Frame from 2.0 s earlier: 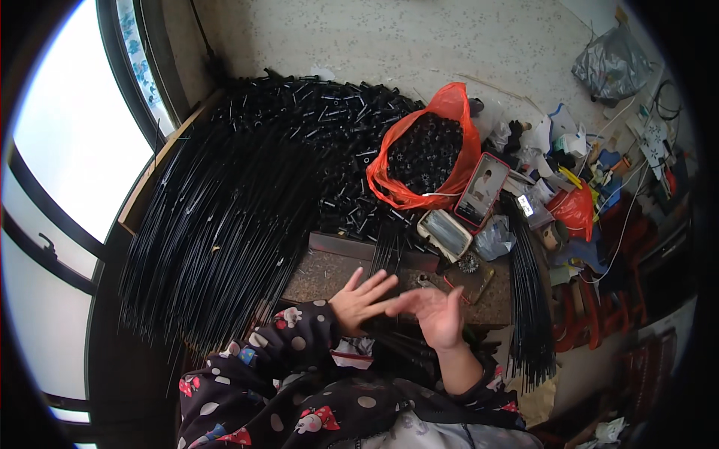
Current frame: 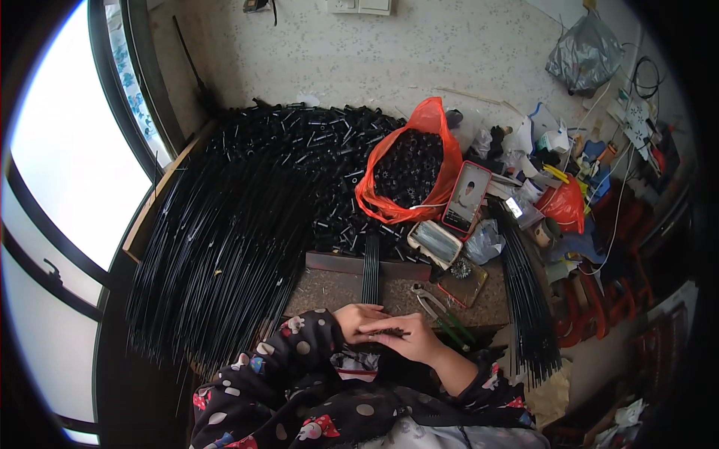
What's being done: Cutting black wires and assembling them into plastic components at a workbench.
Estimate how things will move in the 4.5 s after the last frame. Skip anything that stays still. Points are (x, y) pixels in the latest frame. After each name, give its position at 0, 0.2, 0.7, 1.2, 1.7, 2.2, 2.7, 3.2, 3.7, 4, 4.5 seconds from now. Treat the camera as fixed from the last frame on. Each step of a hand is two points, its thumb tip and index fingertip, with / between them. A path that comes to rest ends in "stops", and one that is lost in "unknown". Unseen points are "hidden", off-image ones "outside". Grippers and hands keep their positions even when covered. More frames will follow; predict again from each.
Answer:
bundle of black umbrella ribs: (371, 294) (369, 297) (369, 280) (368, 283) (367, 296) (366, 297) (368, 306) (362, 311) stops
thin silver tie wire: hidden hidden hidden (411, 278) (412, 300) (397, 316) (368, 372) (350, 403) (359, 398) (362, 394) (370, 383)
left hand: (376, 339)/(391, 321) (385, 334)/(394, 320) (396, 332)/(408, 318) (397, 302)/(403, 291) (403, 317)/(408, 304) (407, 333)/(411, 319) (368, 337)/(381, 295) (356, 355)/(371, 311) stops
right hand: (377, 328)/(372, 317) (384, 322)/(373, 305) (437, 247)/(438, 243) (424, 281)/(419, 271) (431, 314)/(423, 303) (413, 321)/(404, 311) (383, 377)/(365, 369) (436, 245)/(437, 242) (398, 266)/(392, 263) stops

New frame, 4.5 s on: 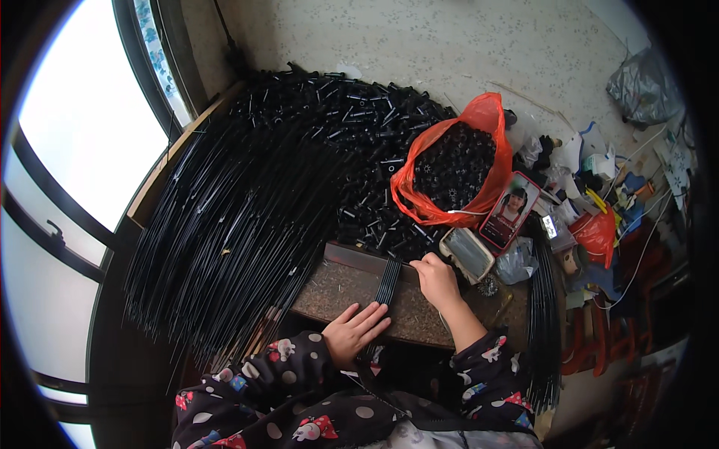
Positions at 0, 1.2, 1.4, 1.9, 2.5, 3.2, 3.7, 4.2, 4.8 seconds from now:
bundle of black umbrella ribs: (376, 313) hidden hidden (378, 318) (378, 321) (379, 321) (380, 320) (378, 330) (380, 292)
right hand: (420, 268)/(413, 264) (427, 270)/(422, 266) (414, 263)/(413, 260) (469, 255)/(471, 253) (423, 269)/(417, 264) (414, 264)/(413, 262) (420, 267)/(411, 262) (392, 386)/(378, 367) (387, 382)/(387, 360)

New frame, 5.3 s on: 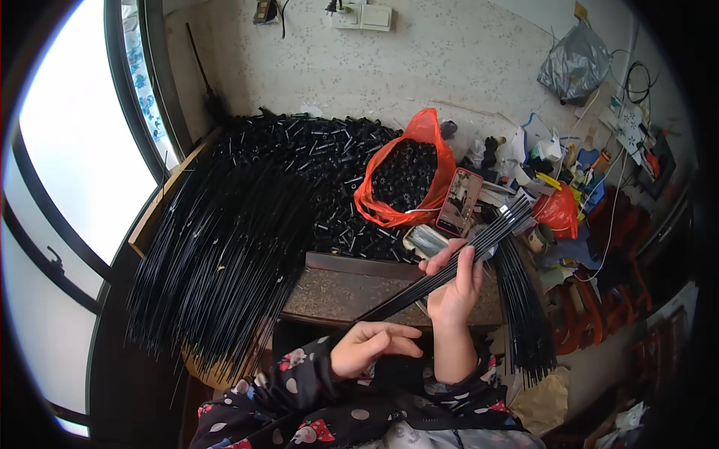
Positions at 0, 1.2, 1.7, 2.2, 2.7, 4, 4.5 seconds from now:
bundle of black umbrella ribs: (455, 267) (368, 344) (382, 354) (366, 364) stops
thin silver tie wire: hidden (368, 310) (390, 317) (380, 323) (375, 328) (369, 326) (367, 325)
black plastic umbrella runner: hidden (342, 199) (356, 256) (355, 291) (361, 322) stops
black plastic tube sleeve: hidden hidden hidden (345, 297) (329, 324) (322, 320) (325, 332)
left hand: (384, 329)/(412, 325) (352, 203)/(349, 194) (363, 265)/(357, 255) (366, 290)/(365, 290) (353, 331)/(359, 320) (348, 331)/(352, 321) (356, 338)/(357, 320)
right hand: (469, 251)/(449, 248) (367, 311)/(361, 313) (389, 320)/(384, 318) (368, 330)/(367, 326) (375, 331)/(379, 325) (367, 330)/(370, 326) (367, 330)/(370, 326)

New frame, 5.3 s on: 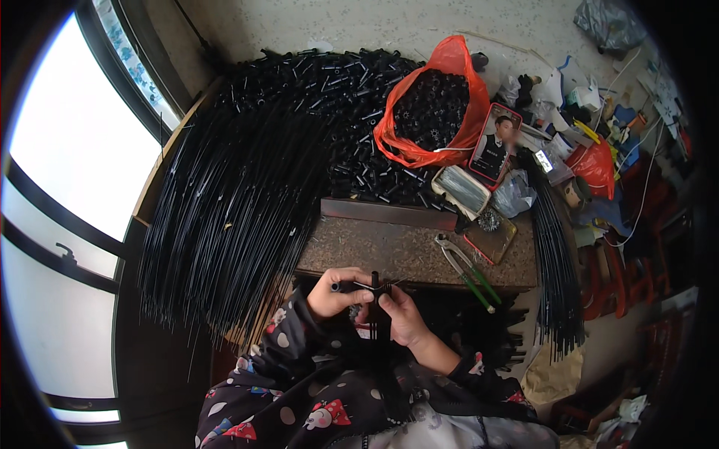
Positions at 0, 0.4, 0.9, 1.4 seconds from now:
black plastic tube sleeve: (343, 287) (345, 278) (373, 250) (378, 258)
left hand: (371, 296)/(374, 287) (362, 290)/(371, 278) (379, 266)/(386, 252) (378, 280)/(382, 263)

